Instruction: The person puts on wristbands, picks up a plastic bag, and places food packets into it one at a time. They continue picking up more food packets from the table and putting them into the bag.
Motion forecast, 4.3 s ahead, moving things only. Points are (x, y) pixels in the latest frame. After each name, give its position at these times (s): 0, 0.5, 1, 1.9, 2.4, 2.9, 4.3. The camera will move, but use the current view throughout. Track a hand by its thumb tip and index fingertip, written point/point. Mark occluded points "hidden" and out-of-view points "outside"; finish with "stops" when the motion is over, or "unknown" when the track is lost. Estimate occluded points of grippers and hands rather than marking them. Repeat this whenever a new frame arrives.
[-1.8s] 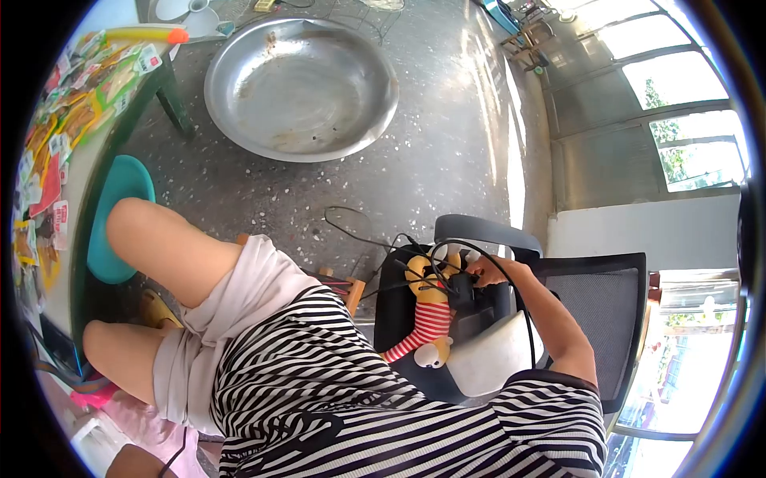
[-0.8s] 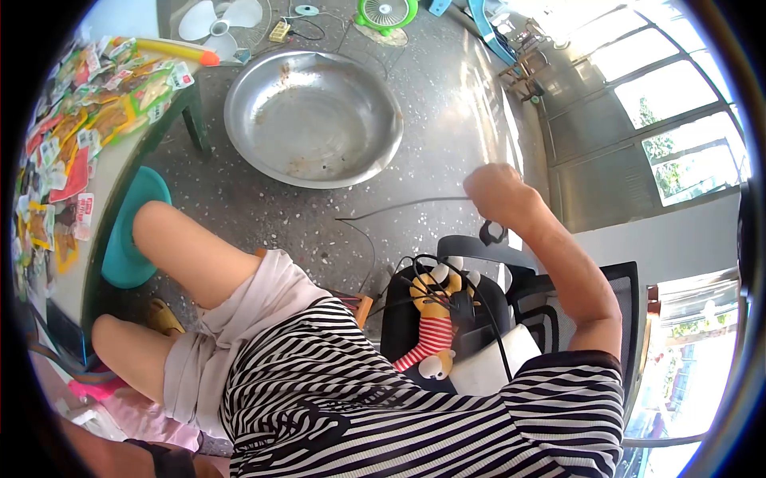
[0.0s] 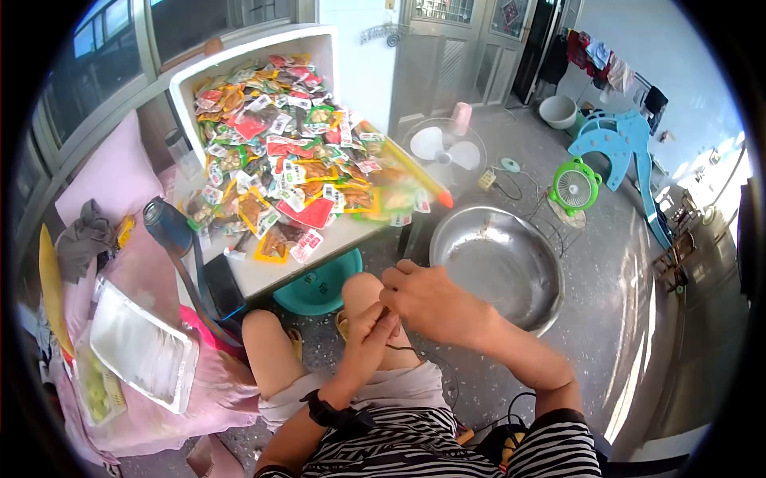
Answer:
left hand: (397, 319)/(405, 308) (418, 329)/(421, 307) (358, 324)/(350, 288) (359, 339)/(348, 319) (352, 339)/(344, 325) (359, 351)/(350, 334) (355, 348)/(355, 354)
right hand: (402, 315)/(394, 300) (419, 288)/(414, 270) (410, 284)/(403, 251) (368, 318)/(375, 298) (363, 329)/(366, 314) (365, 331)/(351, 324) (345, 317)/(345, 282)

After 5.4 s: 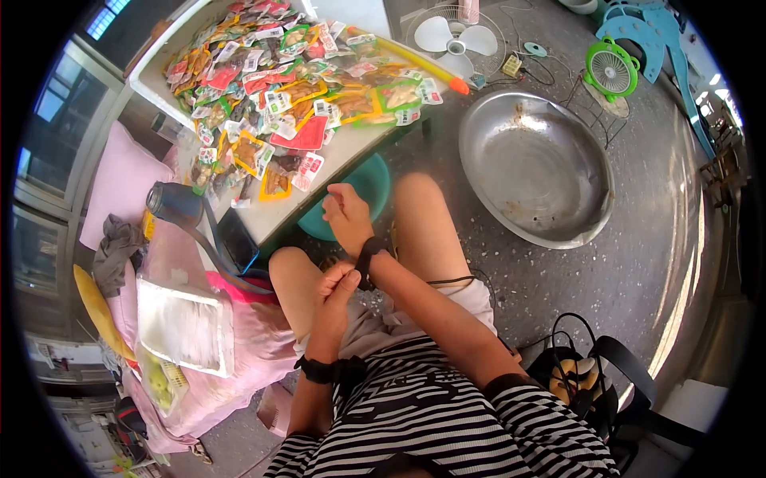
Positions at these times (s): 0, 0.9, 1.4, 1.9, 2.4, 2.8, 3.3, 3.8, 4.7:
left hand: (356, 273)/(364, 278) (379, 281)/(379, 268) (388, 289)/(388, 273) (401, 288)/(404, 249) (416, 267)/(422, 267) (434, 277)/(438, 277) (448, 284)/(451, 269) (454, 278)/(454, 276) (303, 260)/(293, 252)
right hand: (329, 197)/(328, 191) (342, 232)/(343, 226) (366, 173)/(351, 174) (431, 131)/(428, 127) (369, 180)/(373, 178) (380, 210)/(378, 201) (425, 151)/(415, 155) (415, 175)/(415, 171) (390, 185)/(389, 191)

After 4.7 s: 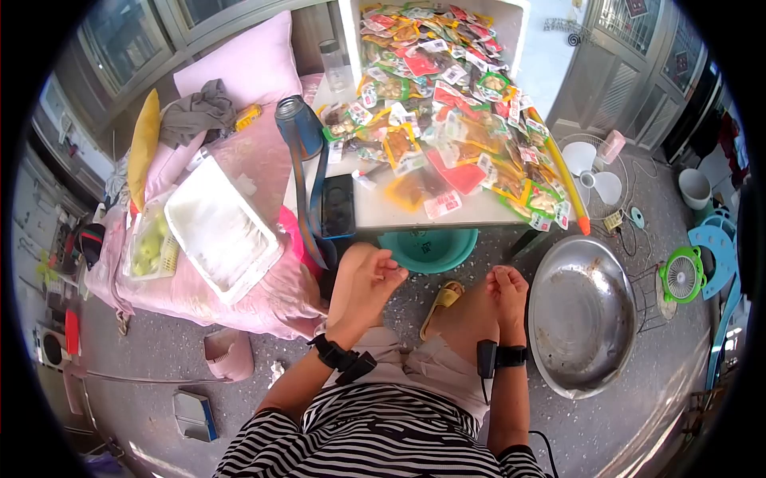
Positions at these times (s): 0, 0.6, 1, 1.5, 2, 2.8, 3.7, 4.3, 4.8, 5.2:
left hand: (404, 276)/(396, 261) (331, 236)/(338, 237) (330, 231)/(332, 235) (327, 232)/(330, 234) (307, 233)/(307, 233) (290, 220)/(294, 228) (220, 281)/(219, 277) (191, 236)/(193, 234) (201, 221)/(195, 219) (316, 213)/(285, 198)
right hand: (501, 267)/(495, 270) (501, 270)/(496, 273) (496, 269)/(491, 274) (492, 270)/(489, 273) (495, 271)/(491, 272) (496, 274)/(491, 278) (488, 273)/(484, 274) stops

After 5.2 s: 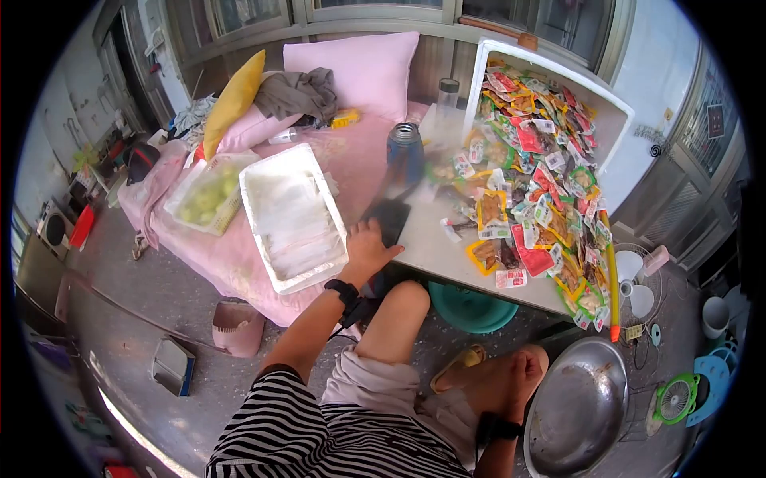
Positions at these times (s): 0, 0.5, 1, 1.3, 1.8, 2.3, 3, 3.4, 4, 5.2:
black smartphone: (389, 222) (393, 225) (245, 245) (221, 259) (243, 261) stops
clear plastic bag: hidden hidden hidden hidden hidden (294, 220) (426, 208) (509, 326) (469, 305) (426, 233)
left hand: (398, 248)/(374, 223) (394, 243)/(371, 218) (266, 271)/(225, 252) (236, 276)/(205, 269) (240, 228)/(233, 220) (271, 216)/(273, 220) (384, 216)/(394, 208) (492, 334)/(492, 333) (464, 331)/(470, 310) (429, 274)/(442, 257)
right hand: (522, 353)/(518, 354) (522, 356)/(519, 356) (519, 355)/(516, 354) (517, 352)/(515, 352) (513, 351)/(510, 351) (515, 352)/(513, 351) (540, 358)/(532, 357) (514, 340)/(510, 330) (479, 317)/(477, 319) (458, 260)/(470, 250)

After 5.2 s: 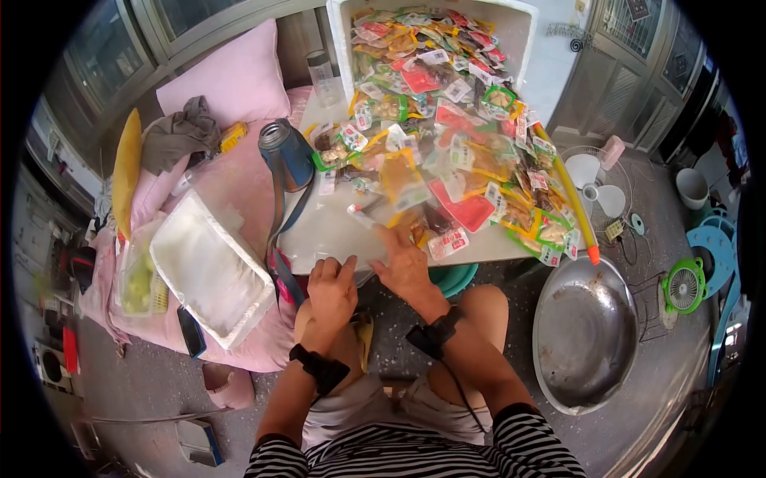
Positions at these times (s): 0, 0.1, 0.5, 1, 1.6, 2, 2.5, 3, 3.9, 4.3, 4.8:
clear plastic bag: (326, 239) (321, 237) (316, 240) (317, 236) (325, 236) (323, 244) (328, 245) (321, 241) (314, 238) stops
dark snack packet with red-and-white label: (438, 227) (438, 227) (438, 227) (438, 223) (441, 208) (387, 288) (378, 271) (361, 269) (342, 242) (328, 237) (322, 238)
left hand: (348, 281)/(353, 258) (343, 279)/(349, 258) (326, 275)/(331, 260) (322, 267)/(326, 254) (333, 267)/(334, 259) (332, 265)/(332, 257) (344, 273)/(348, 260) (341, 270)/(343, 255) (322, 277)/(315, 258) (320, 275)/(312, 259) (317, 274)/(319, 258)
right hand: (374, 253)/(383, 238) (372, 252)/(377, 242) (360, 252)/(367, 244) (440, 241)/(461, 233) (449, 236)/(456, 230) (417, 281)/(412, 275) (395, 267)/(393, 263) (374, 275)/(375, 266) (369, 256)/(364, 250) (357, 264)/(357, 244) (343, 291)/(336, 268)

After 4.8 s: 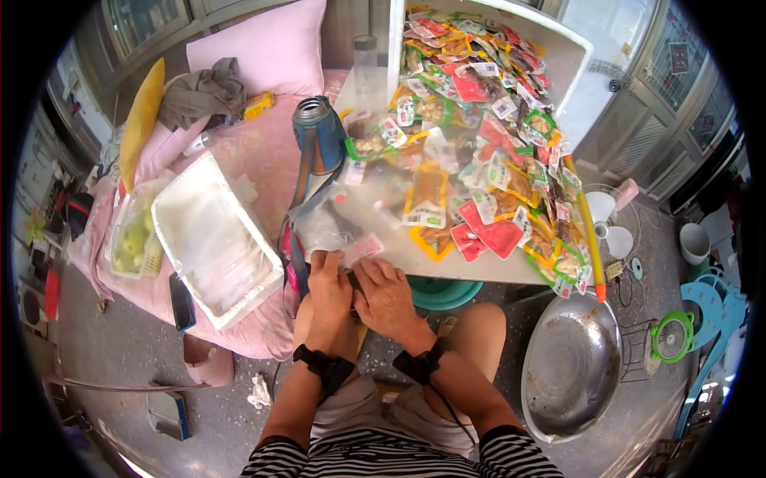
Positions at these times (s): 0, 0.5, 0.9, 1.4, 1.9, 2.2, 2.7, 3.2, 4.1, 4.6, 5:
dark snack packet with red-and-white label: hidden hidden (407, 218) (407, 213) (401, 209) (408, 232) (425, 249) (398, 280) (332, 240) (319, 223) (310, 221)
right hand: (361, 291)/(358, 265) (354, 269)/(353, 253) (421, 237)/(422, 232) (411, 231)/(410, 214) (423, 217)/(412, 215) (422, 249)/(432, 235) (444, 252)/(441, 245) (421, 267)/(415, 261) (381, 269)/(382, 277) (358, 247)/(352, 253) (351, 257)/(354, 269)

